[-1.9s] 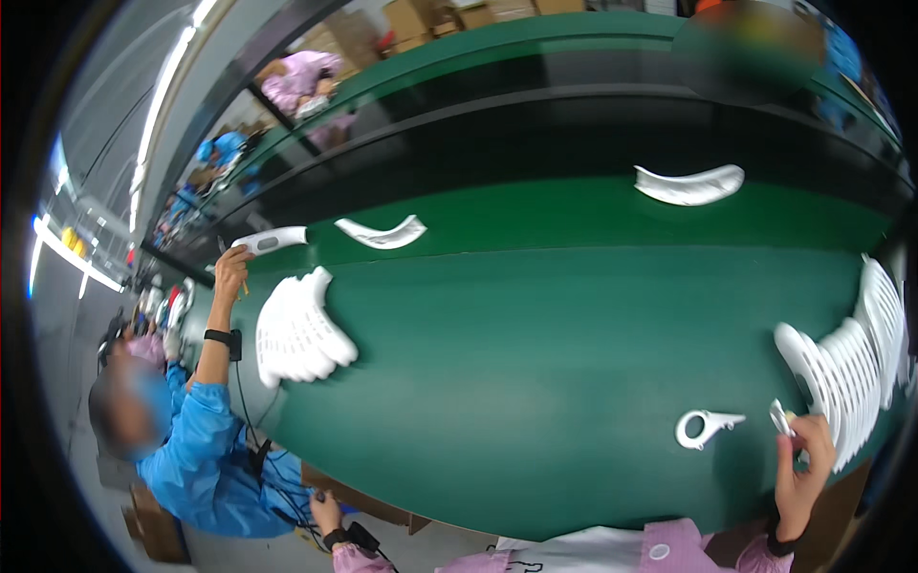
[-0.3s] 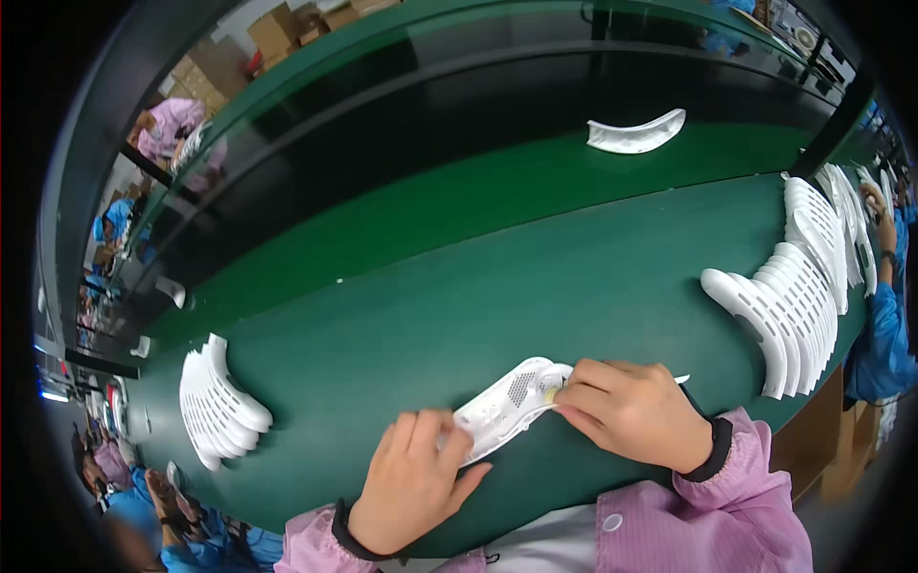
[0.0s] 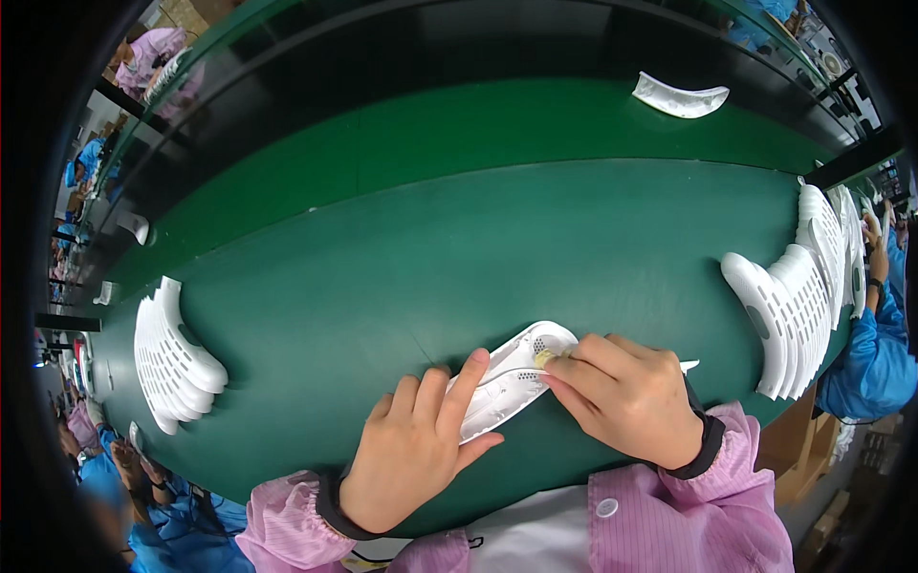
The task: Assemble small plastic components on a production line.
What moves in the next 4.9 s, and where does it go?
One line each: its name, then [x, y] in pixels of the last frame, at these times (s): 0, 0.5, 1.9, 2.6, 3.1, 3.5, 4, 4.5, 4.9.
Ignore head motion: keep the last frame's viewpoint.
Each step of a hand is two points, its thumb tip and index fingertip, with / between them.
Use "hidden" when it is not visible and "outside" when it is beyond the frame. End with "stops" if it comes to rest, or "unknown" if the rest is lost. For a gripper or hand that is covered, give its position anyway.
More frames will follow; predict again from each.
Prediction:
curved white plastic shell: [509, 380] [501, 380] [554, 339] [292, 90] [485, 31] stops
white plastic ring lever: [522, 368] [504, 361] hidden hidden [497, 66] stops
white plastic ring lever: [688, 365] [688, 365] [688, 365] [688, 365] [688, 365] [688, 365] [684, 364] [652, 313] [650, 315]
curved white plastic shell: [133, 226] [133, 226] [133, 226] [133, 226] [133, 226] [133, 226] [133, 226] [182, 171] [207, 149]
left hand: [489, 442]/[472, 353] [482, 447]/[474, 348] [545, 388]/[518, 333] [307, 100]/[285, 71] [262, 102]/[258, 104] [218, 133]/[228, 141] [224, 181]/[220, 156] [247, 149]/[249, 137] [250, 146]/[249, 137]
right hand: [556, 379]/[557, 367] [537, 375]/[535, 359] [594, 354]/[582, 335] [664, 341]/[660, 315] [725, 362]/[709, 332] [703, 355]/[705, 326] [683, 371]/[675, 338] [689, 310]/[659, 293] [674, 344]/[665, 317]

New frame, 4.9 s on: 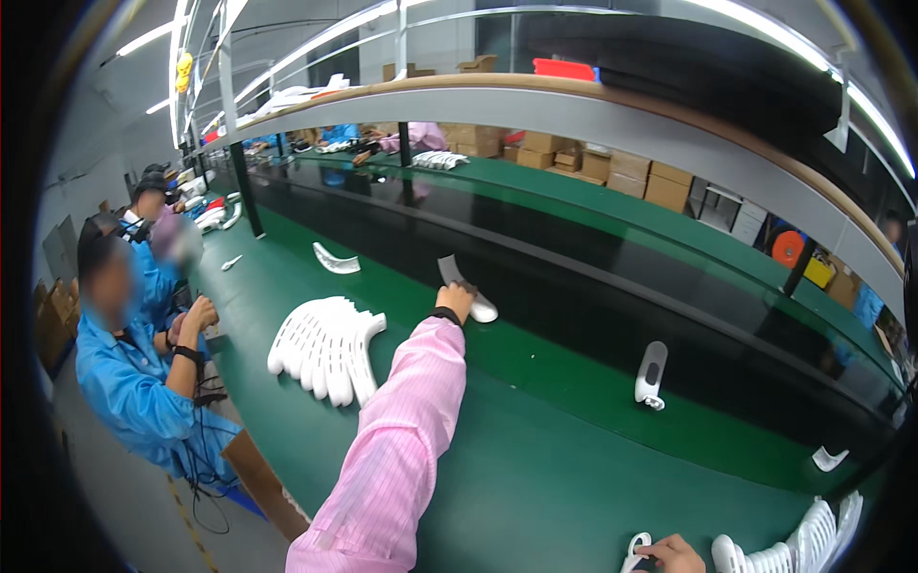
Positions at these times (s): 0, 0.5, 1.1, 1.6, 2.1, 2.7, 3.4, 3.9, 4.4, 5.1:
white plastic ring lever: [637, 553] [619, 555] [615, 535] [540, 546] [542, 546] [538, 550] hidden hidden hidden hidden
curved white plastic shell: [466, 289] [470, 291] [627, 474] [555, 533] [538, 540] [533, 547] [658, 399] [680, 414] [701, 428] [701, 428]
left hand: [469, 299]/[471, 292] [455, 302]/[451, 288] [503, 469]/[520, 462] [499, 553]/[538, 501] [492, 563]/[544, 521] [483, 546]/[535, 526] [585, 366]/[606, 336] outside/[661, 568] outside/[643, 572] outside
right hand: outside/[646, 554] [627, 565]/[640, 552] [628, 554]/[636, 550] [572, 565]/[575, 551] [556, 554]/[575, 541] [555, 569]/[569, 548] unknown

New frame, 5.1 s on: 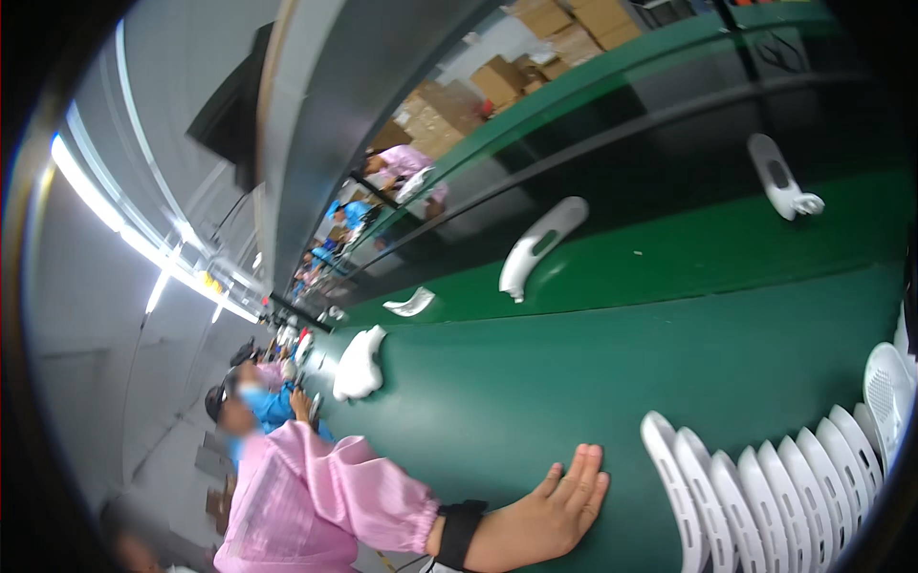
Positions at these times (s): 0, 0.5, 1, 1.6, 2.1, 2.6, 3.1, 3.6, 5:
curved white plastic shell: [410, 304] [410, 304] [410, 304] [450, 292] [419, 412] [423, 404] [435, 395] [422, 410] [401, 409]
bunch of white plastic ring levers: hidden hidden hidden hidden outside [553, 459] [516, 439] stops
white plastic ring lever: hidden hidden hidden hidden hidden hidden hidden [455, 466] [411, 424]
left hand: [567, 509]/[593, 468] [589, 502]/[611, 459] [582, 536]/[650, 470] [441, 292]/[447, 285] [416, 417]/[410, 418] [413, 430]/[421, 387] [405, 388]/[419, 385] [423, 434]/[423, 404] [389, 443]/[407, 430]
right hand: [653, 381]/[674, 368] [666, 416]/[685, 397] [736, 421]/[755, 393] unknown

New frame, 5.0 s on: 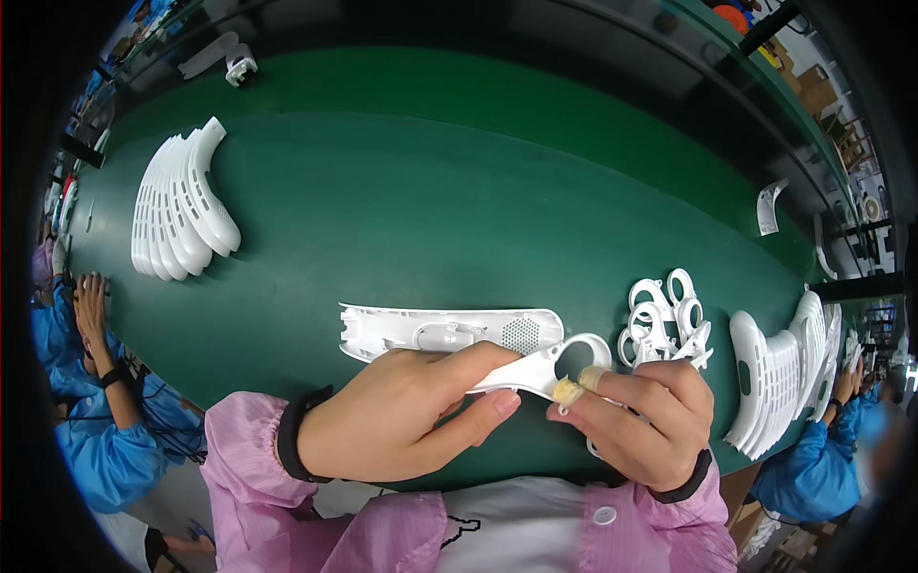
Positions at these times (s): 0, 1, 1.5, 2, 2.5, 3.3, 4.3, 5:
curved white plastic shell: [450, 332] [498, 358] [501, 350] [492, 353] [479, 344] [505, 204] [676, 130] [676, 130]
white plastic ring lever: [545, 370] [525, 345] [514, 342] [510, 348] hidden hidden hidden hidden
white plastic ring lever: hidden hidden hidden hidden hidden [699, 340] [679, 366] [199, 424]
left hand: [498, 427]/[512, 381] [448, 427]/[457, 317] [459, 408]/[495, 323] [436, 397]/[474, 332] [434, 386]/[467, 327] [484, 251]/[516, 181] [657, 399]/[652, 377] [196, 422]/[208, 423]
right hand: [574, 411]/[580, 389] [565, 390]/[563, 343] [535, 384]/[541, 342] [539, 388]/[546, 349] [521, 376]/[527, 351] [699, 360]/[708, 333] [689, 380]/[705, 352] [665, 368]/[672, 344]

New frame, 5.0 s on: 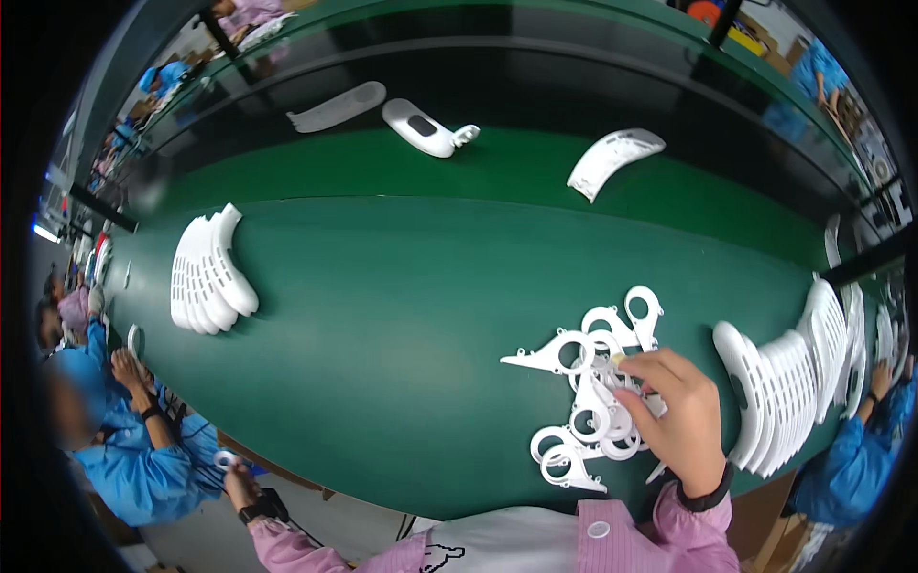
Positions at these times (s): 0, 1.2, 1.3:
curved white shell with ring lever: [425, 130] [512, 128] [519, 128]
left hand: [226, 459]/[238, 461] [535, 146]/[476, 101] [539, 149]/[482, 100]
right hand: [624, 394]/[627, 369] [551, 446]/[547, 398] [553, 446]/[547, 398]

